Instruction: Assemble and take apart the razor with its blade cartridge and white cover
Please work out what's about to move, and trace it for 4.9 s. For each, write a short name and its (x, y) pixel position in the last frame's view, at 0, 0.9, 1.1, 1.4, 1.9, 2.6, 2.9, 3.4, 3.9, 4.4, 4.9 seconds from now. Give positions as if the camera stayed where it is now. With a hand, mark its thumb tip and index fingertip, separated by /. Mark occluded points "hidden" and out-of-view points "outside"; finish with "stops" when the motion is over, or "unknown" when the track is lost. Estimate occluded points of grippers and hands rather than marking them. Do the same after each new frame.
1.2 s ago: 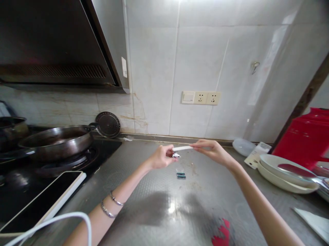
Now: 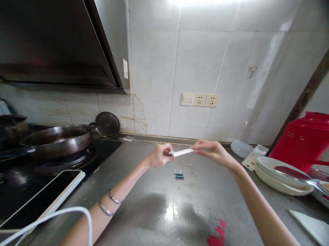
white toothbrush: (189, 150) (191, 144) (191, 139) (192, 139) (190, 139) (183, 153) (185, 152) (182, 155) (182, 160) (185, 157) (182, 160)
left hand: (177, 160)/(172, 156) (177, 158)/(169, 153) (176, 157)/(171, 153) (175, 154)/(175, 150) (171, 149)/(175, 147) (173, 151)/(174, 151) (173, 152)/(175, 152) (173, 152)/(174, 150) (174, 153)/(174, 150) (174, 153)/(175, 150) (177, 156)/(178, 154)
right hand: (197, 150)/(190, 148) (195, 148)/(190, 145) (194, 143)/(190, 139) (193, 143)/(189, 139) (193, 144)/(189, 144) (186, 161)/(184, 151) (187, 162)/(185, 152) (185, 164)/(184, 154) (183, 167)/(184, 156) stops

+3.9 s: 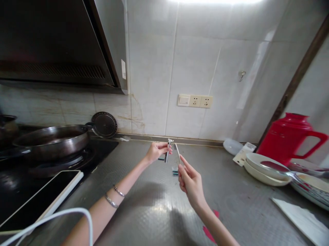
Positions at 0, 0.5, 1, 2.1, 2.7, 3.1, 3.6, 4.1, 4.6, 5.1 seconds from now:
black and silver razor handle: (168, 151) (168, 152) (171, 154) (171, 158) (170, 156) (163, 152) (163, 149) (165, 151) (167, 154) (168, 154)
white toothbrush: (179, 156) (182, 154) (180, 157) (184, 155) (193, 145) (192, 135) (190, 141) (184, 145) (181, 149) (185, 147)
right hand: (181, 163)/(182, 154) (181, 162)/(183, 152) (180, 163)/(183, 152) (181, 165)/(183, 153) (192, 156)/(193, 143) (194, 140)/(189, 129) (193, 143)/(192, 149) (185, 147)/(193, 155) (186, 150)/(192, 158) (187, 149)/(190, 157)

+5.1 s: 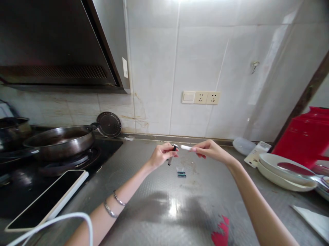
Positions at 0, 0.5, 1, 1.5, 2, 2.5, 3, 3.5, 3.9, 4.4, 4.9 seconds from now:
black and silver razor handle: (172, 155) (172, 155) (174, 160) (173, 159) (173, 158) (173, 153) (171, 154) (172, 157) (171, 156) (171, 158) (173, 162)
white toothbrush: (190, 148) (192, 147) (186, 148) (187, 148) (192, 145) (186, 160) (182, 156) (188, 141) (181, 165) (180, 169) (179, 178)
right hand: (192, 151)/(196, 158) (194, 149)/(195, 156) (191, 149)/(191, 156) (191, 149)/(190, 153) (195, 148)/(194, 151) (190, 157)/(203, 164) (186, 155)/(200, 162) (189, 144)/(191, 151) (179, 153)/(178, 159) (177, 163)/(176, 170) (178, 166)/(176, 172)

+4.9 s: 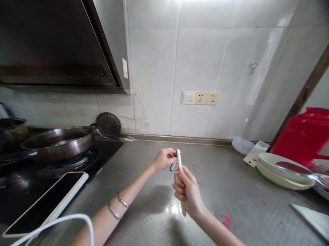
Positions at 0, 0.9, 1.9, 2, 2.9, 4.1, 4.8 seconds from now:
black and silver razor handle: (174, 163) (174, 160) (170, 165) (170, 165) (171, 168) stops
white toothbrush: (181, 178) (183, 184) (180, 153) (180, 152) (183, 152) stops
left hand: (177, 158)/(179, 158) (179, 157)/(179, 157) (175, 160)/(173, 164) stops
right hand: (179, 166)/(178, 172) (182, 171)/(179, 176) (176, 150)/(179, 157) (176, 150)/(180, 157) (177, 151)/(182, 157) stops

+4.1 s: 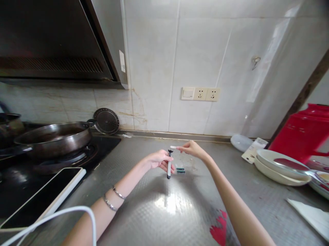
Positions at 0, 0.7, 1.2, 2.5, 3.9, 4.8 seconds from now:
black and silver razor handle: (169, 165) (169, 165) (169, 166) (164, 154) (164, 154) (169, 159)
white toothbrush: (181, 148) (182, 148) (180, 150) (190, 139) (172, 179) (172, 181)
left hand: (176, 161)/(172, 161) (176, 161)/(172, 161) (176, 162)/(172, 162) (171, 149)/(167, 149) (171, 150)/(167, 150) (177, 155)/(172, 155)
right hand: (178, 148)/(183, 155) (176, 147)/(182, 154) (177, 149)/(181, 156) (186, 138)/(188, 144) (171, 167)/(173, 168) (182, 168)/(181, 167)

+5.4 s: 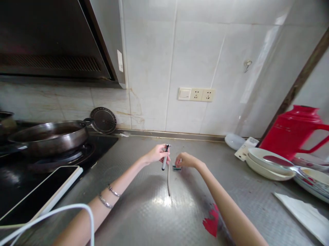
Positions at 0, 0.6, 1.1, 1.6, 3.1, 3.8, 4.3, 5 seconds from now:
black and silver razor handle: (165, 157) (165, 157) (165, 154) stops
teal razor blade cartridge: (175, 166) (176, 165) (176, 154) (171, 146) (171, 137) (169, 139) stops
right hand: (178, 166)/(176, 167) (179, 164)/(177, 166) (179, 155)/(178, 157) (175, 147)/(173, 149) (177, 140)/(174, 137) (174, 142)/(170, 140) stops

